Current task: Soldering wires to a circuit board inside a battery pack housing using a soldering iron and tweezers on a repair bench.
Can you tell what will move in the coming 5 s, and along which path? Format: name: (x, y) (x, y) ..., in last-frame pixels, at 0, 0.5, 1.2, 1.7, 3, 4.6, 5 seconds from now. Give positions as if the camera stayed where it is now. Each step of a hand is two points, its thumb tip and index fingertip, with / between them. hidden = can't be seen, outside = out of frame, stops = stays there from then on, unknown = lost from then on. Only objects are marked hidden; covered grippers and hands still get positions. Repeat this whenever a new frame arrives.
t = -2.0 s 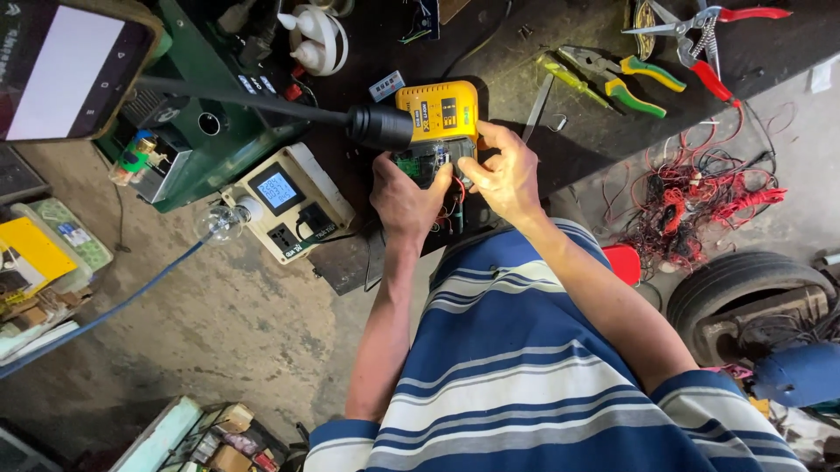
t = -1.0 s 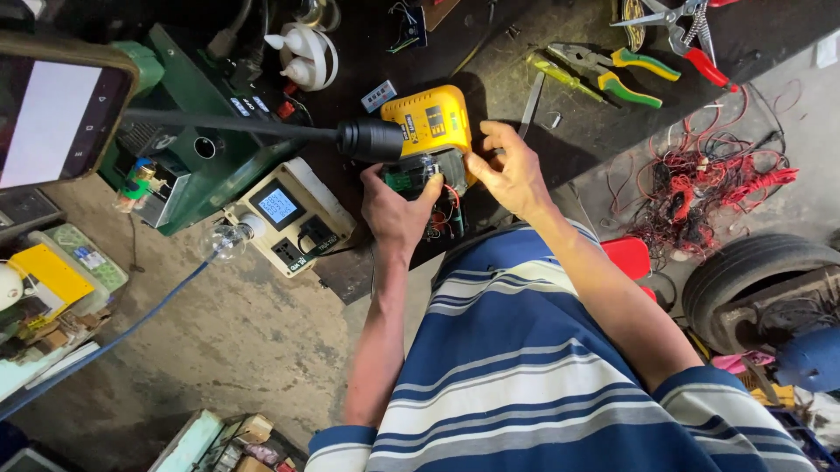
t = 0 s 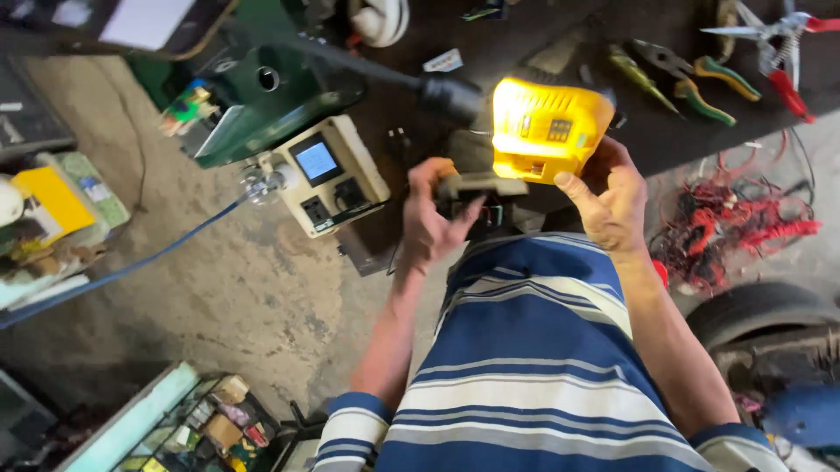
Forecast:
yellow battery charger: (547, 128) (542, 92) (481, 142) (531, 245) hidden hidden hidden
open black battery pack housing: (478, 197) (484, 185) (497, 158) (497, 158) (497, 158) (497, 158) (486, 192)
black charger plug with cord: (348, 195) (348, 195) (337, 207) (394, 298) hidden hidden hidden
left hand: (482, 199)/(442, 164) (484, 178)/(458, 137) (353, 200)/(326, 177) (388, 295)/(386, 283) (734, 261)/(721, 234) (576, 224)/(570, 218) (512, 209)/(438, 205)
right hand: (554, 176)/(581, 142) (540, 150)/(563, 119) (509, 176)/(507, 172) (563, 285)/(551, 244) (637, 227)/(640, 214) (823, 171)/(788, 183) (668, 191)/(693, 166)

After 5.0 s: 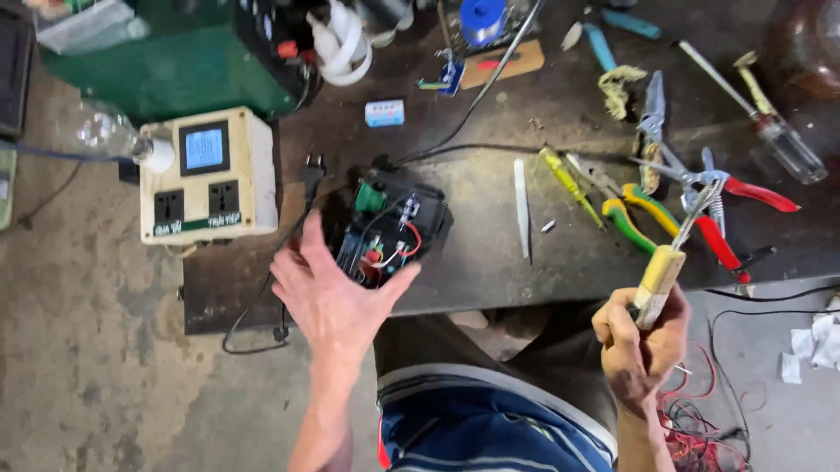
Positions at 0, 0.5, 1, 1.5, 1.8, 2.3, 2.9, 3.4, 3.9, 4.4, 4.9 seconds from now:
open black battery pack housing: (391, 229) (449, 246) stops
yellow-handled soldering iron: (667, 262) (663, 237) (654, 233) (645, 238) (657, 238) (634, 251) (614, 255) (606, 223) (613, 223) (631, 219) (651, 229)
black gooseneck work lamp: outside outside outside outside outside outside outside outside (324, 80) (349, 58) (349, 58)
left hand: (418, 265)/(318, 214) (442, 307)/(414, 195) (443, 310)/(407, 198) (520, 337)/(508, 313) (529, 322)/(519, 308) (528, 320)/(520, 308) (514, 328)/(507, 321) outside (287, 42)/(320, 29) (344, 289)/(351, 286) (549, 313)/(538, 319)
right hand: (619, 302)/(650, 274) (633, 289)/(626, 275) (624, 278)/(640, 251) (601, 281)/(644, 247) (639, 292)/(654, 246) (631, 306)/(637, 261) (600, 307)/(621, 263) (591, 269)/(619, 237) (594, 268)/(617, 241) (604, 267)/(639, 241) (638, 292)/(631, 269)

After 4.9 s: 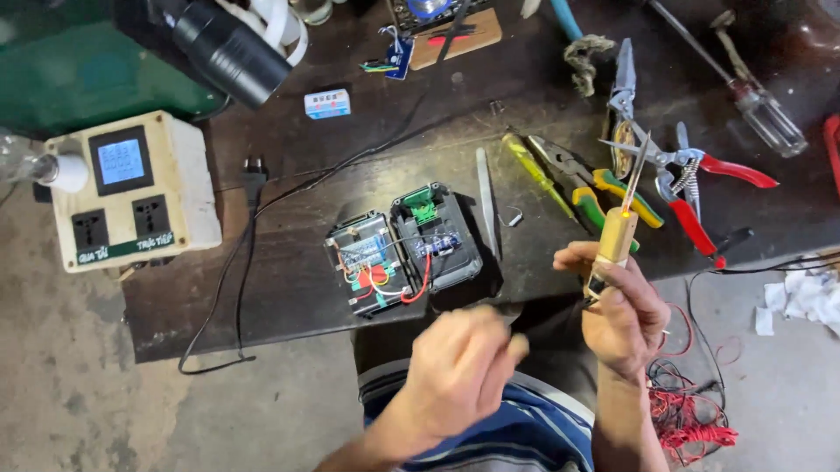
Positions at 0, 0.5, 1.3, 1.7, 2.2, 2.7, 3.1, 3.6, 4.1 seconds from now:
open black battery pack housing: (404, 252) (404, 252) (404, 243) (399, 240) (395, 240) (401, 238) stops
yellow-handled soldering iron: (619, 226) (624, 222) (597, 203) (536, 172) (521, 159) (524, 162) stops
left hand: (511, 332)/(499, 338) (496, 175)/(486, 153) (457, 279)/(432, 250) (439, 265)/(430, 251) (434, 267)/(425, 249) (437, 287)/(413, 240) (435, 269)/(415, 233) (413, 243)/(409, 230) (419, 246)/(420, 234)
right hand: (608, 294)/(599, 271) (632, 305)/(609, 258) (524, 264)/(555, 240) (471, 235)/(495, 201) (461, 232)/(486, 187) (462, 231)/(486, 191) (463, 228)/(483, 188) (460, 230)/(487, 194) (462, 235)/(487, 199)

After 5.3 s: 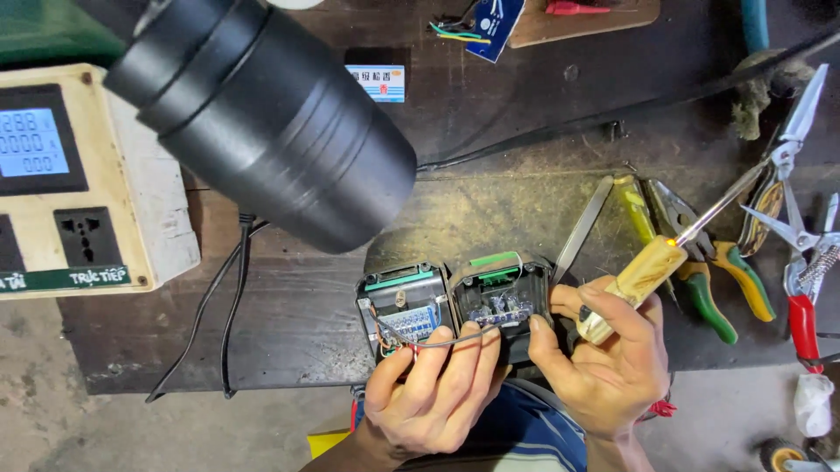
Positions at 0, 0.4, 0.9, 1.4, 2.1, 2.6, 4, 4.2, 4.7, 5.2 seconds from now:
open black battery pack housing: (455, 309) (456, 309) (455, 312) (453, 319) (454, 324) stops
yellow-handled soldering iron: (659, 260) (662, 262) (658, 262) (649, 255) (649, 255) (651, 258) (754, 319) stops
left hand: (501, 359)/(496, 335) (508, 357)/(494, 322) (503, 345)/(497, 323) (380, 407)/(364, 390) (352, 322)/(341, 309) (352, 324)/(343, 311) (354, 321)/(346, 315) stops
right hand: (534, 313)/(590, 290) (535, 310)/(588, 295) (535, 306)/(583, 293) (536, 309)/(583, 288) (536, 312)/(583, 287) (541, 314)/(582, 290) (613, 343)/(647, 323) (609, 342)/(645, 322) stops

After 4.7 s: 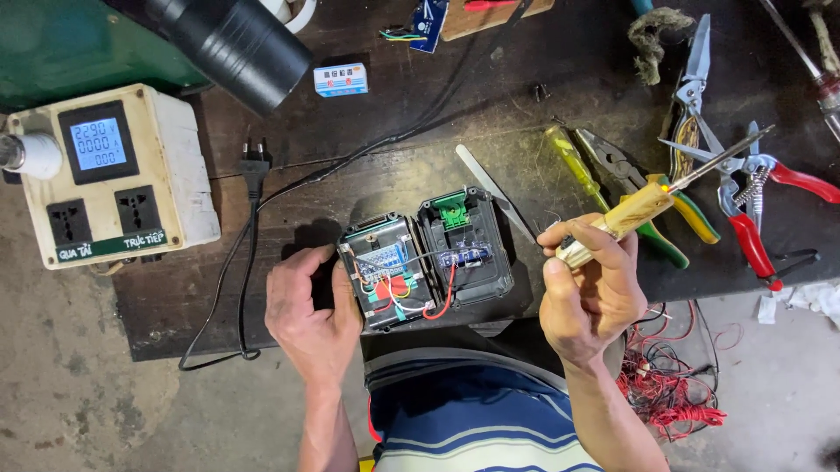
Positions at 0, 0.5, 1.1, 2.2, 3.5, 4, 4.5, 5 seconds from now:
yellow-handled soldering iron: (647, 203) (645, 205) (648, 204) (647, 204) (652, 207) (663, 211) (665, 209) (686, 225)
left hand: (338, 258)/(331, 251) (339, 258)/(331, 251) (336, 258)/(331, 251) (337, 257)/(331, 250) (452, 329)/(434, 297) (482, 299)/(476, 265) (473, 294)/(479, 260) (470, 302)/(478, 265)
right hand: (546, 254)/(567, 228) (546, 253)/(566, 228) (548, 254)/(568, 227) (548, 254)/(568, 228) (558, 264)/(578, 238) (566, 267)/(588, 241) (570, 268)/(592, 241) (590, 281)/(607, 257)

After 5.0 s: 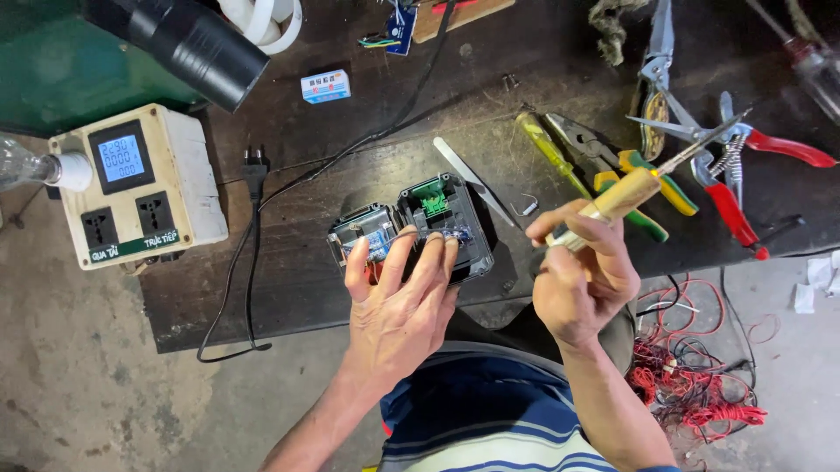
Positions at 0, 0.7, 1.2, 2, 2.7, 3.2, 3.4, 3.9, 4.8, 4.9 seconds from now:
yellow-handled soldering iron: (634, 189) (588, 243) (601, 241) (604, 245) (612, 240) (609, 243) (616, 245) (593, 255) (524, 284) (521, 285)
metal tweezers: (475, 182) (475, 182) (475, 182) (475, 182) (475, 182) (439, 229) (419, 255) (342, 355) (400, 307) (405, 304)
left hand: (448, 281)/(450, 244) (459, 308)/(443, 293) (456, 256)/(453, 247) (452, 252)/(455, 251) (472, 192)/(487, 168) (489, 189)/(497, 167) (496, 160)/(515, 157) (351, 345)/(338, 303) (416, 294)/(405, 278) (422, 293)/(411, 278)
right hand: (554, 251)/(563, 225) (598, 307)/(571, 283) (554, 305)/(571, 272) (555, 299)/(573, 272) (555, 300)/(583, 274) (554, 322)/(585, 272) (555, 317)/(589, 274) (623, 345)/(624, 282) (544, 299)/(535, 280) (537, 303)/(524, 282)

